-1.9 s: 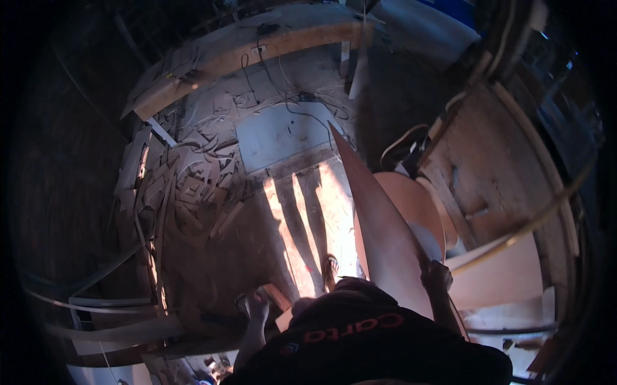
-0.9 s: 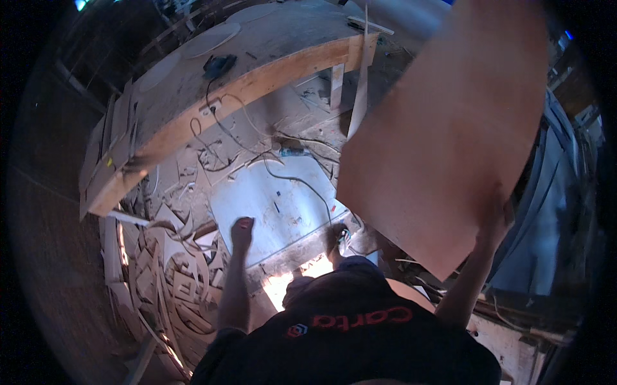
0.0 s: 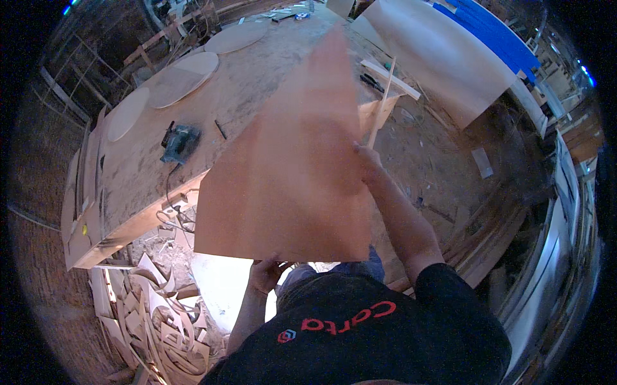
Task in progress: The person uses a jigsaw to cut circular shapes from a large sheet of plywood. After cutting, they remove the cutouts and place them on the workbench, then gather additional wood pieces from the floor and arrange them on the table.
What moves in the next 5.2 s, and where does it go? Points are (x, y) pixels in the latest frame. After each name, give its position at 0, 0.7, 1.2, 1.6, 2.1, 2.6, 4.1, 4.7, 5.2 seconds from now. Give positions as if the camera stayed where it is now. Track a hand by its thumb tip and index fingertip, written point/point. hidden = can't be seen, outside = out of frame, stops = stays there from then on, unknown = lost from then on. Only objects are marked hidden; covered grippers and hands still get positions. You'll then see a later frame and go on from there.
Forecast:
triangular reddish plywood sheet: (294, 173) (293, 113) (291, 100) (282, 94) stops
left hand: (274, 254)/(275, 243) (287, 166)/(288, 164) (275, 142)/(277, 144) (310, 218)/(302, 222) (332, 280)/(329, 287) (288, 263)/(286, 267) (424, 114)/(418, 113) (388, 66)/(384, 66) (344, 60)/(337, 60)
right hand: (353, 144)/(347, 144) (385, 168)/(384, 166) (408, 188)/(408, 190) (395, 176)/(397, 176) (395, 187)/(396, 186) (393, 211)/(394, 212) (442, 193)/(441, 194) (462, 122)/(460, 123) (416, 79)/(416, 81)

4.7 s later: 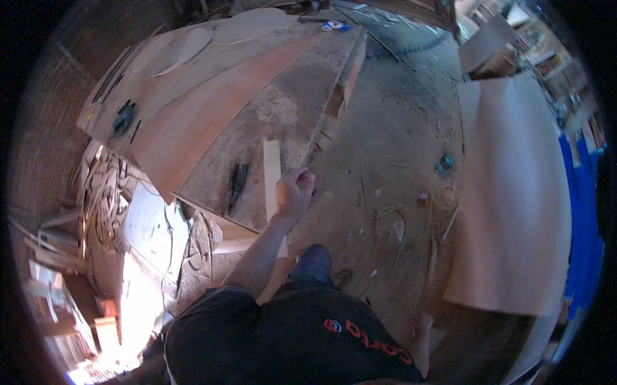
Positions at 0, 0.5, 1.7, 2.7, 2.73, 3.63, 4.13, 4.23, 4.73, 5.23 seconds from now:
triangular reddish plywood sheet: (198, 116) (198, 116) (198, 116) (154, 152) (154, 153) (178, 144) (250, 68) stops
round plywood disc: (251, 25) (251, 25) (244, 29) (205, 87) (206, 89) (251, 79) (222, 90) (217, 93) (179, 63) (188, 125)
left hand: (312, 177)/(307, 171) (273, 123)/(266, 118) (289, 100)/(265, 100) (161, 195)/(165, 203) (160, 196)/(165, 206) (175, 212)/(173, 228) (180, 188)/(180, 203) (189, 176)/(191, 189) (205, 169)/(196, 181) (214, 171)/(177, 187)
right hand: (418, 311)/(416, 309) (428, 212)/(427, 214) (274, 12)/(274, 16) (256, 90)/(243, 96) (258, 93)/(246, 99) (318, 88)/(301, 87) (282, 97)/(264, 98) (275, 97)/(257, 99) (209, 18)/(212, 20) (226, 98)/(230, 94)

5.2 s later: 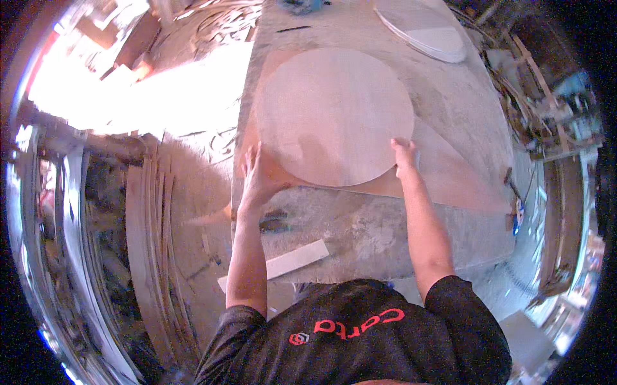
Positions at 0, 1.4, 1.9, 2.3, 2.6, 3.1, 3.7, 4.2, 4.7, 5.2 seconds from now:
left hand: (291, 179)/(256, 143) (297, 180)/(264, 144) (283, 147)/(253, 135) (275, 136)/(250, 122) (270, 137)/(244, 122) (262, 137)/(234, 124) (317, 284)/(306, 280) (300, 339)/(293, 338) (254, 346)/(251, 346) (213, 321)/(215, 322)
right hand: (392, 137)/(401, 136) (384, 146)/(400, 136) (390, 147)/(406, 136) (389, 152)/(404, 141) (382, 152)/(398, 144) (422, 175)/(430, 169) (460, 209)/(470, 199) (375, 226)/(383, 211) (401, 248)/(414, 243) (278, 283)/(286, 279)

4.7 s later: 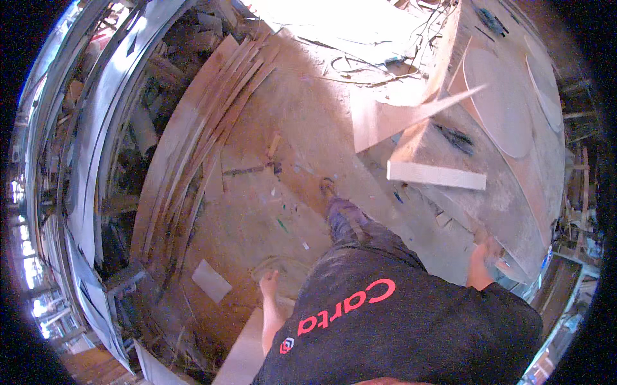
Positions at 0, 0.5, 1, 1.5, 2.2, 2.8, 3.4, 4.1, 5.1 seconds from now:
left hand: (279, 273)/(272, 273) (247, 225)/(247, 228) (206, 131)/(204, 133) (232, 80)/(231, 83) outside/(262, 1) outside outside outside outside
right hand: (485, 226)/(491, 229) (361, 211)/(367, 212) (316, 149)/(321, 152) (360, 104)/(366, 110) outside outside outside outside outside

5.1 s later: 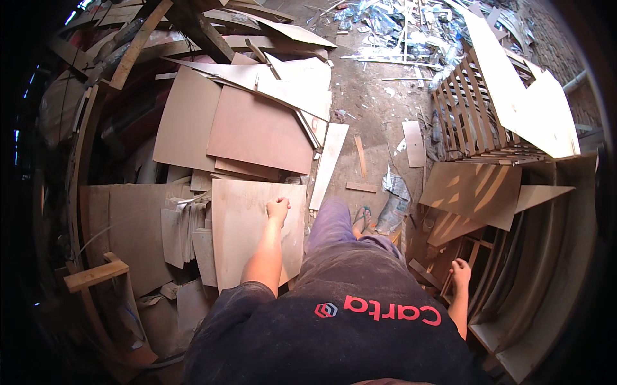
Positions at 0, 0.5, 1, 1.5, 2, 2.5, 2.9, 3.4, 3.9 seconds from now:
tapered pale plywood panel: (307, 127) (307, 127) (307, 127) (307, 127) (307, 127) (308, 123) (315, 122) (332, 107) (332, 107)
small rectangular plywood offcut: (292, 94) (292, 94) (292, 94) (292, 94) (292, 94) (292, 94) (302, 95) (336, 92) (336, 93)
left hand: (287, 197)/(288, 198) (286, 129)/(284, 132) (295, 148)/(294, 152) (352, 154)/(358, 164) (392, 147)/(398, 159) (376, 125)/(377, 135) (308, 106)/(294, 115) (328, 92)/(317, 89) (331, 92)/(325, 90)
right hand: (453, 263)/(454, 261) (420, 251)/(422, 249) (445, 155)/(445, 157) (399, 64)/(400, 64) (291, 69)/(285, 69) (278, 68)/(274, 72) (291, 65)/(290, 67) (327, 59)/(324, 63) (325, 63)/(318, 64)

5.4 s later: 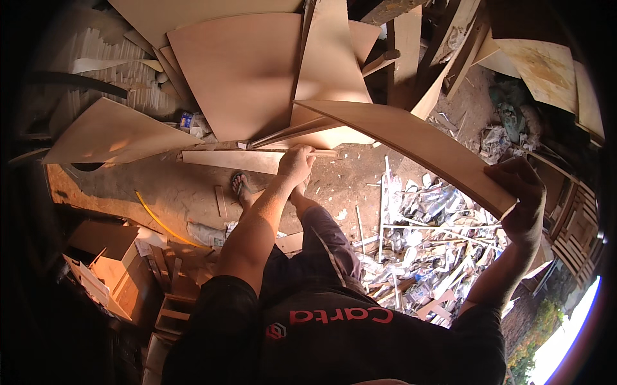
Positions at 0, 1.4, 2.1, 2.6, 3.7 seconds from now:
tapered pale plywood panel: (415, 144) (153, 222) (114, 282) (70, 275) (50, 254)
left hand: (312, 158)/(311, 150) (152, 306)/(159, 305) (128, 341)/(130, 333) (71, 317)/(71, 309) (41, 280)/(41, 275)
right hand: (493, 189)/(489, 169) (219, 196)/(205, 176) (224, 165)/(229, 156) (96, 154)/(98, 145) (42, 154)/(43, 149)

